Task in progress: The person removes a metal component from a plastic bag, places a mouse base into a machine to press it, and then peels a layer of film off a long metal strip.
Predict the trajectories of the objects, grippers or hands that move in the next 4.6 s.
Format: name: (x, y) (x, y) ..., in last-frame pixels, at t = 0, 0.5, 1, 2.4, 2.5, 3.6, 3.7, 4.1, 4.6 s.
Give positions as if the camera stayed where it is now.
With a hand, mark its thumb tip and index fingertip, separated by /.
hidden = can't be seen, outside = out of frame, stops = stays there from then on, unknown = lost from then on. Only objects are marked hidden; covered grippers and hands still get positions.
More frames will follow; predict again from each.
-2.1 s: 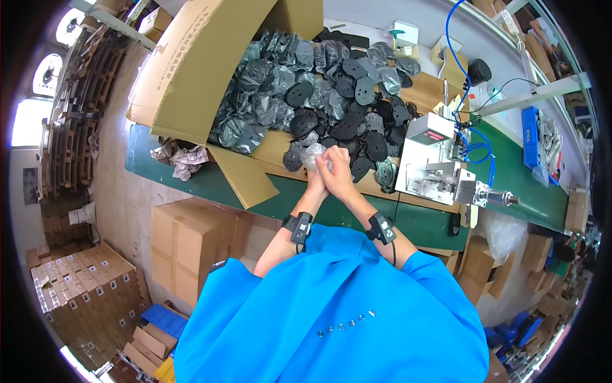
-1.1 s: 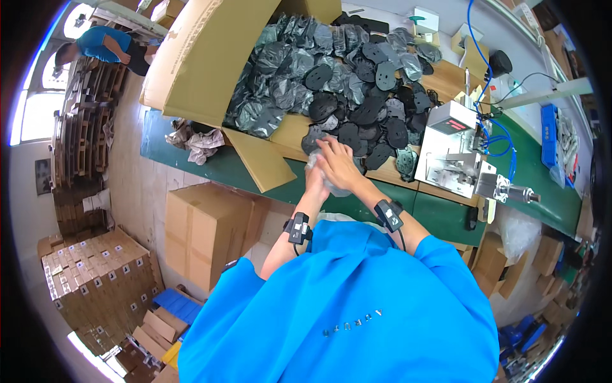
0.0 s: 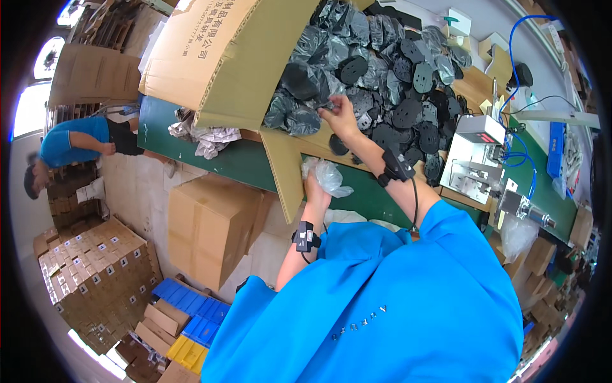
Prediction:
crumpled bunch of clear plastic bags: (325, 177) (319, 187) (330, 164) (325, 189) (324, 187) (382, 149) (387, 146) (387, 115) (355, 142)
clear bag for black mouse bases: (306, 85) (351, 72) (403, 62) hidden hidden hidden hidden hidden hidden
left hand: (315, 163)/(319, 161) (304, 172)/(310, 169) (315, 152)/(321, 148) (315, 177)/(325, 179) (314, 174)/(325, 176) (382, 133)/(383, 133) (389, 129)/(389, 131) (384, 94)/(384, 94) (347, 131)/(347, 126)
right hand: (320, 109)/(331, 99) (298, 99)/(285, 80) (412, 60)/(414, 55) (289, 121)/(279, 118) (295, 119)/(288, 117) (423, 100)/(426, 94) (424, 104)/(426, 96) (430, 110)/(428, 101) (422, 108)/(423, 105)

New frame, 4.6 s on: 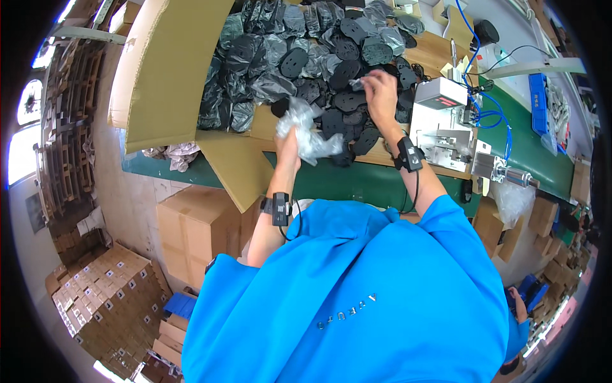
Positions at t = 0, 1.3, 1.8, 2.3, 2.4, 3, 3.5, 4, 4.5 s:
crumpled bunch of clear plastic bags: (305, 131) (299, 155) (320, 144) (305, 161) (306, 164) (307, 164) (315, 117) (300, 150) (289, 130)
clear bag for black mouse bases: (272, 87) (305, 67) (318, 104) hidden hidden hidden hidden hidden hidden
clear bag for black mouse bases: hidden hidden hidden hidden hidden hidden (283, 78) (284, 83) (277, 109)
left hand: (295, 123)/(296, 117) (286, 148)/(284, 142) (305, 135)/(306, 125) (293, 155)/(295, 149) (293, 158)/(296, 152) (294, 156)/(301, 150) (319, 116)/(312, 100) (297, 141)/(296, 141) (300, 129)/(292, 121)
right hand: (366, 83)/(367, 80) (324, 62)/(329, 64) (326, 96)/(327, 91) (270, 106)/(262, 101) (269, 99)/(259, 94) (278, 90)/(275, 86) (325, 106)/(325, 103) (299, 99)/(300, 86) (295, 117)/(292, 111)

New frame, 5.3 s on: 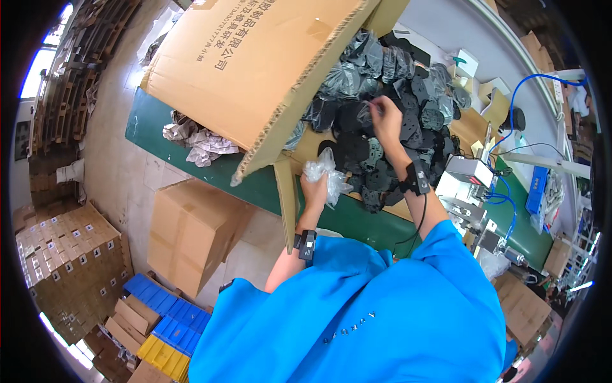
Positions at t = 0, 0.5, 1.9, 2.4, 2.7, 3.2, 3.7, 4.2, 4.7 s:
crumpled bunch of clear plastic bags: (326, 176) (328, 168) (347, 158) (338, 172) (347, 168) (377, 159) (365, 164) (345, 178) (363, 163)
clear bag for black mouse bases: (355, 116) (332, 146) hidden hidden hidden hidden hidden hidden hidden
clear bag for black mouse bases: hidden hidden (331, 79) (327, 82) (372, 113) (436, 138) (382, 154) stops
left hand: (324, 173)/(318, 164) (338, 166)/(331, 156) (325, 149)/(337, 144) (318, 164)/(331, 160) (330, 156)/(344, 152) (368, 144)/(377, 144) (362, 145)/(365, 145) (341, 169)/(340, 162) (368, 158)/(360, 146)
right hand: (370, 106)/(373, 103) (336, 152)/(333, 148) (364, 94)/(375, 72) (347, 94)/(339, 76) (396, 103)/(398, 104) (454, 134)/(448, 127) (379, 154)/(376, 142) (336, 94)/(356, 76) (353, 87)/(361, 86)

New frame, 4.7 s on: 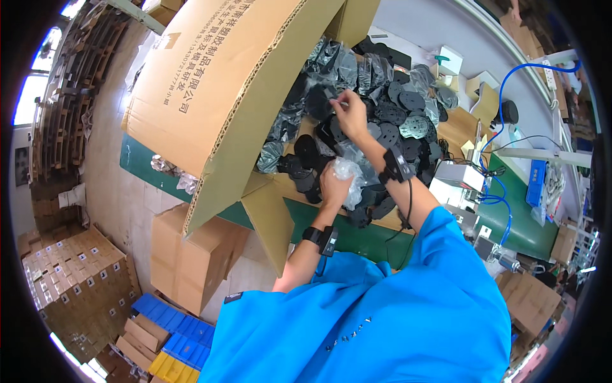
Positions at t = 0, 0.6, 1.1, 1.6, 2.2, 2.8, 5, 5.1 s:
crumpled bunch of clear plastic bags: (347, 178) (336, 164) (374, 139) (340, 153) (364, 183) (334, 211) (346, 206) (346, 206)
clear bag for black mouse bases: (357, 158) (357, 158) (357, 158) (357, 158) (357, 158) (366, 179) hidden hidden
clear bag for black mouse bases: (321, 101) (379, 135) (394, 134) hidden hidden hidden hidden hidden
left hand: (352, 173)/(343, 161) (344, 160)/(336, 154) (382, 150)/(373, 126) (344, 143)/(339, 138) (369, 186)/(371, 157) (337, 195)/(338, 190) (350, 197)/(347, 189) (353, 198)/(348, 185)
right hand: (331, 102)/(339, 100) (405, 134)/(400, 129) (399, 150)/(393, 145) (382, 112)/(387, 98) (405, 184)/(416, 172) (370, 193)/(372, 192) (388, 172)/(384, 168) (382, 176)/(378, 171)

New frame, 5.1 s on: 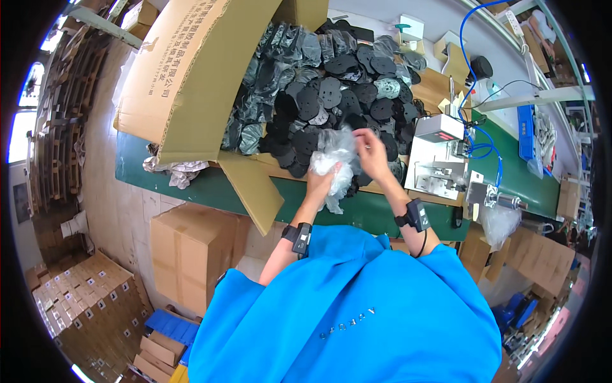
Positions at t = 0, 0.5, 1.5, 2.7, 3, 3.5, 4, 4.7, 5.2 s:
crumpled bunch of clear plastic bags: (331, 174) (318, 174) (307, 141) (314, 197) (316, 193) (315, 196) (324, 194) (292, 227) (298, 208)
clear bag for black mouse bases: (338, 141) (311, 144) hidden hidden hidden hidden hidden hidden hidden
clear bag for black mouse bases: hidden hidden hidden hidden hidden (306, 110) (363, 99) hidden hidden
left hand: (336, 165)/(329, 154) (319, 169)/(316, 165) (313, 145)/(304, 143) (316, 202)/(303, 186) (319, 199)/(312, 187) (317, 201)/(309, 192) (324, 197)/(320, 190) (291, 229)/(289, 222) (305, 217)/(293, 199)
right hand: (359, 138)/(355, 135) (349, 95)/(346, 93) (378, 95)/(381, 94) (312, 116)/(312, 116) (318, 112)/(313, 107) (320, 102)/(320, 98) (368, 88)/(365, 91) (351, 225)/(340, 214) (359, 225)/(358, 219)

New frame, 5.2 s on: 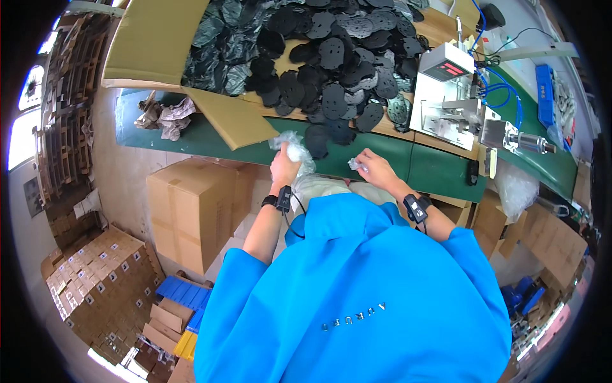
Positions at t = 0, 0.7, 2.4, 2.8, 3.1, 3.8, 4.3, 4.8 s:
crumpled bunch of clear plastic bags: (294, 152) (283, 189) (309, 277) (323, 294) (337, 302) (373, 349) (407, 345) (451, 333)
left hand: (301, 161)/(288, 143) (280, 185)/(286, 168) (315, 273)/(326, 262) (322, 309)/(339, 290) (336, 309)/(344, 300) (378, 344)/(376, 341) (410, 338)/(405, 341) (451, 328)/(450, 329)
right hand: (360, 170)/(358, 164) (325, 175)/(319, 157) (300, 282)/(322, 291) (317, 290)/(337, 299) (322, 299)/(355, 310) (361, 350)/(376, 355) (407, 351)/(413, 353) (451, 341)/(456, 341)

